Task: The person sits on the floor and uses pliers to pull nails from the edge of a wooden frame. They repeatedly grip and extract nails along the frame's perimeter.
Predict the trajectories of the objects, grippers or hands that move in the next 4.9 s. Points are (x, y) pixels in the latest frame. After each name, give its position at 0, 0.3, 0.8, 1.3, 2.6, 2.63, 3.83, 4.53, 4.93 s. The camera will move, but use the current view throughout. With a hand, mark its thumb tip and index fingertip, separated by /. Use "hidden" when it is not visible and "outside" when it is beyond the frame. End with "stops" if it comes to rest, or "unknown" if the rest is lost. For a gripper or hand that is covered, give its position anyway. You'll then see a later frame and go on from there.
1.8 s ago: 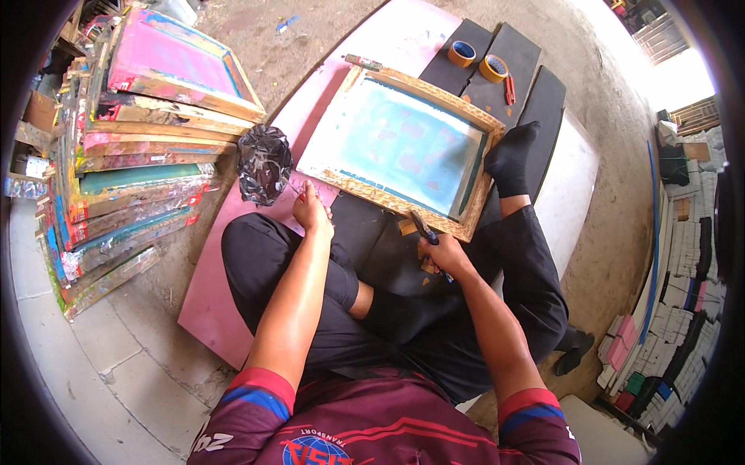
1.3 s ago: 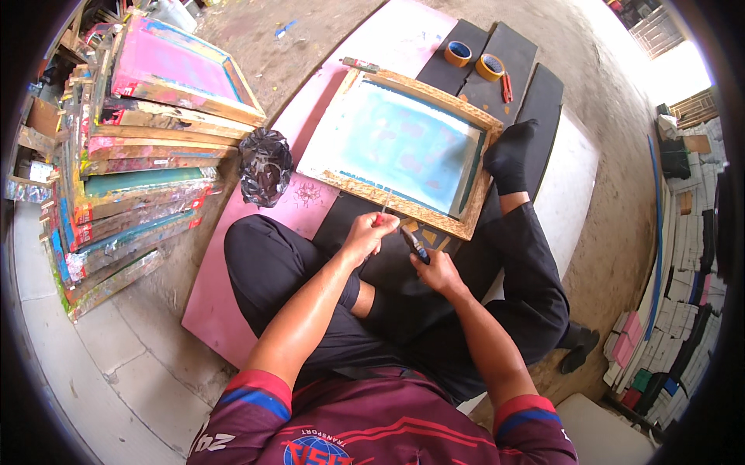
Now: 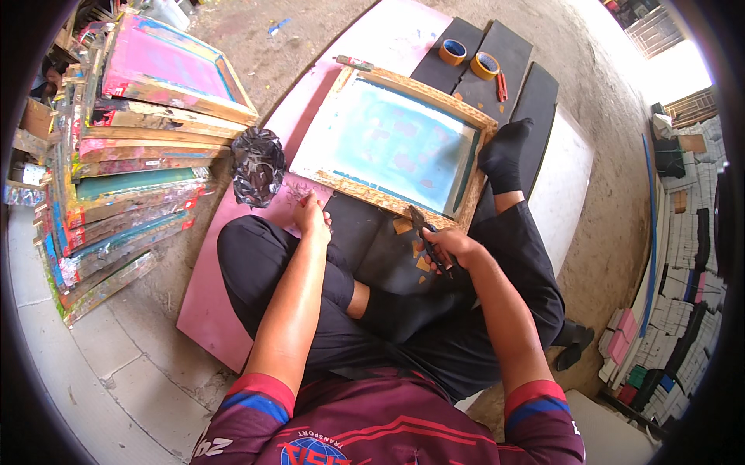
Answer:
black-handled pliers: (428, 238) (423, 242) (417, 236) (396, 249) (431, 243) (432, 244) (421, 245) (422, 237) (410, 245)
small red-handled screwdriver: (300, 200) (290, 203) (283, 202) (362, 209) (285, 198) (287, 199) (332, 194) (337, 194) (367, 208)
left hand: (312, 190)/(315, 199) (299, 192)/(305, 200) (295, 188)/(297, 197) (373, 217)/(373, 222) (296, 185)/(299, 196) (297, 185)/(299, 196) (348, 193)/(345, 203) (354, 194)/(351, 203) (381, 212)/(379, 219)
right hand: (424, 231)/(420, 249) (413, 238)/(415, 254) (412, 238)/(421, 242) (389, 255)/(402, 254) (425, 233)/(422, 253) (424, 236)/(424, 255) (416, 238)/(415, 250) (414, 240)/(423, 250) (404, 250)/(414, 260)

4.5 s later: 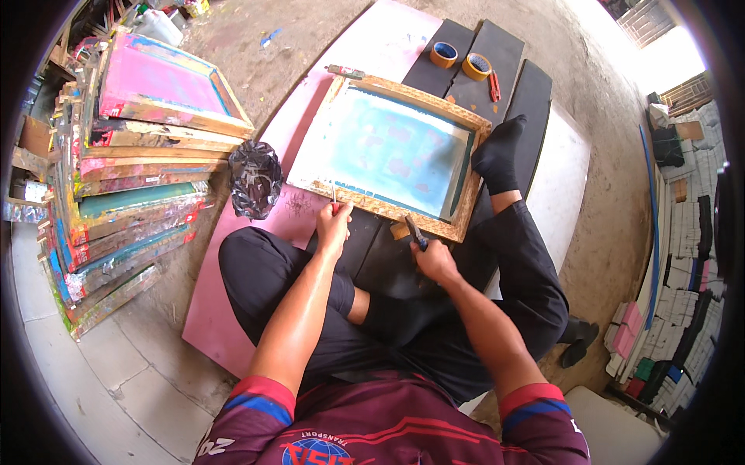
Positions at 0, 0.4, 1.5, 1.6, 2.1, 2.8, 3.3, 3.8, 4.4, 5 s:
black-handled pliers: (420, 241) (409, 249) (434, 243) (438, 242) (438, 240) (412, 250) (415, 249) (407, 249) (396, 246) (401, 243)
small red-handled screwdriver: (334, 202) (364, 215) (403, 215) (404, 219) (396, 226) (323, 191) (313, 189) (350, 192) (362, 194) (358, 197)
left hand: (350, 201)/(348, 211) (377, 218)/(377, 225) (405, 223)/(400, 208) (404, 224)/(401, 209) (397, 222)/(401, 219) (328, 196)/(318, 196) (323, 192)/(315, 195) (356, 201)/(346, 205) (367, 204)/(357, 208) (366, 205)/(354, 210)
right hand: (412, 244)/(422, 253) (402, 255)/(413, 264) (427, 241)/(419, 248) (431, 240)/(422, 244) (432, 237)/(424, 243) (404, 249)/(404, 258) (406, 257)/(404, 252) (398, 250)/(399, 252) (387, 242)/(388, 245) (389, 237)/(387, 249)

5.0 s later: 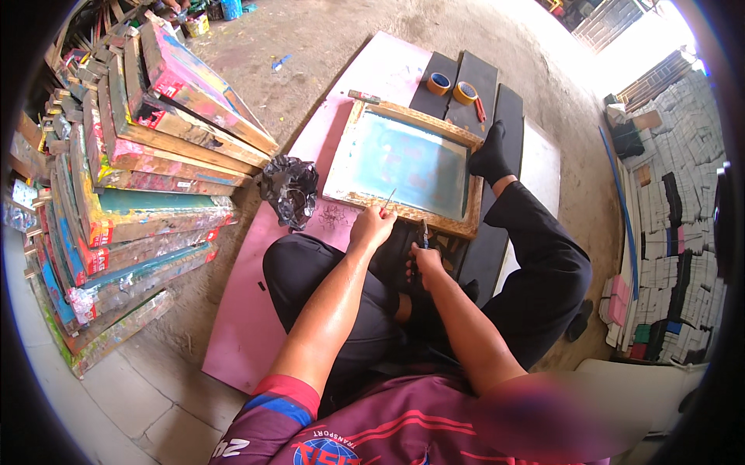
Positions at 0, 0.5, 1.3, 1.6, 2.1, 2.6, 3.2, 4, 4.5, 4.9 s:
small red-handled screwdriver: (385, 207) (393, 211) (333, 209) (324, 210) (330, 208) (340, 206) (349, 206) (352, 205) (362, 206) (363, 207)
left hand: (395, 213)/(381, 220) (399, 218)/(391, 221) (346, 204)/(346, 217) (336, 204)/(335, 216) (339, 203)/(338, 213) (350, 203)/(353, 215) (361, 202)/(360, 214) (365, 202)/(365, 211) (376, 205)/(373, 213) (377, 208)/(373, 216)
right hand: (411, 242)/(410, 254) (411, 247)/(405, 259) (415, 244)/(414, 254) (412, 244)/(415, 254) (411, 245)/(413, 250) (415, 246)/(412, 251) (417, 247)/(419, 257) (415, 247)/(414, 256) (418, 249)/(419, 256) (420, 247)/(426, 255)

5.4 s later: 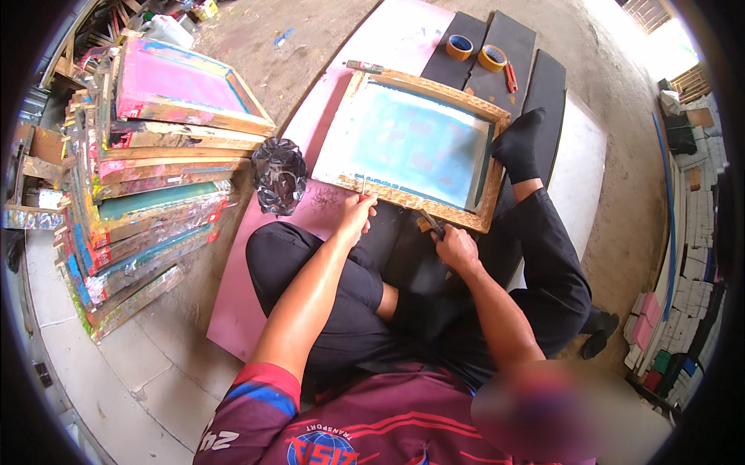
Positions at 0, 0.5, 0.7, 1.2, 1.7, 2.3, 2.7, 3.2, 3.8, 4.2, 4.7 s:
black-handled pliers: (439, 231) (434, 228) (428, 228) (407, 245) (359, 224) (438, 247) (434, 244) (440, 237) (442, 233) (424, 243) (424, 246)
small red-handled screwdriver: (362, 194) (360, 194) (375, 199) (364, 192) (321, 184) (347, 185) (363, 197) (372, 200) (379, 207) (387, 209) (367, 199)
left hand: (374, 194)/(373, 204) (373, 196)/(373, 206) (387, 204)/(387, 211) (378, 196)/(376, 203) (334, 195)/(336, 192) (363, 188)/(358, 198) (379, 199)/(373, 210) (385, 203)/(376, 214) (392, 214)/(386, 221) (399, 216)/(399, 219) (380, 202)/(378, 206)
right hand: (434, 235)/(443, 235) (436, 232)/(445, 229) (429, 234)/(436, 227) (395, 250)/(401, 260) (351, 228)/(351, 232) (429, 254)/(431, 253) (426, 246)/(428, 250) (432, 240)/(438, 245) (434, 236)/(447, 237) (417, 253)/(424, 254) (425, 253)/(420, 252)

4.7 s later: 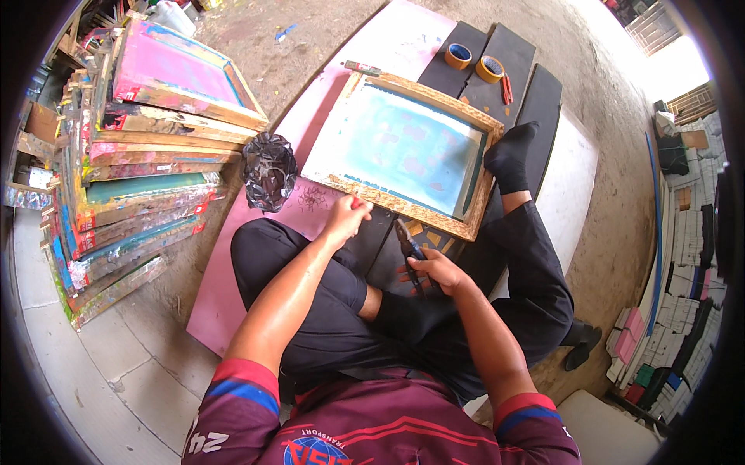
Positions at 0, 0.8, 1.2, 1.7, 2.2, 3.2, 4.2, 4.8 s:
black-handled pliers: (410, 251) (432, 238) (430, 240) (408, 253) (427, 242) (427, 240) (417, 252) (427, 242)
small red-handled screwdriver: (355, 201) (309, 191) (346, 198) (365, 209) (305, 197) (361, 208) (360, 209) (304, 198)
left hand: (368, 204)/(365, 209) (320, 185)/(321, 199) (362, 201)/(360, 209) (378, 212)/(375, 217) (314, 187)/(317, 199) (375, 209)/(372, 219) (376, 211)/(371, 219) (313, 188)/(316, 202)
right hand: (410, 258)/(405, 257) (428, 243)/(434, 249) (426, 245)/(434, 241) (403, 258)/(406, 264) (428, 238)/(423, 244) (422, 242)/(433, 247) (409, 256)/(411, 261) (430, 235)/(420, 246)

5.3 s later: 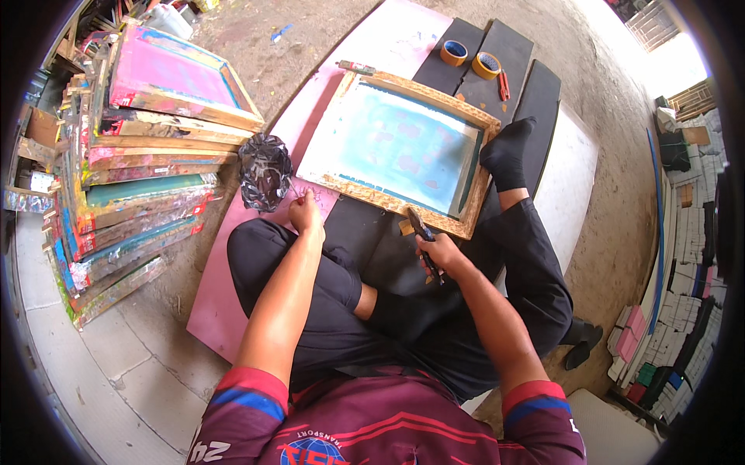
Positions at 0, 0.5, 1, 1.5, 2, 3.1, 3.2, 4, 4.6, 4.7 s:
black-handled pliers: (426, 238) (412, 245) (406, 249) (421, 239) (422, 235) (422, 238) (424, 236) (418, 237) (396, 249) (395, 249)
small red-handled screwdriver: (299, 199) (345, 198) (351, 203) (297, 198) (302, 196) (330, 193) (331, 192) (344, 197) (365, 204) (363, 204)
left hand: (307, 189)/(310, 202) (361, 199)/(357, 210) (366, 208)/(363, 213) (308, 188)/(309, 200) (315, 187)/(316, 198) (344, 191)/(340, 200) (346, 190)/(342, 200) (360, 198)/(358, 205) (376, 211)/(372, 217) (373, 208)/(369, 215)
right hand: (416, 236)/(421, 252) (405, 248)/(417, 254) (398, 253)/(406, 263) (416, 235)/(419, 245) (412, 234)/(421, 250) (413, 232)/(420, 244) (414, 231)/(422, 243) (411, 240)/(421, 243) (389, 262)/(392, 264) (391, 259)/(393, 262)

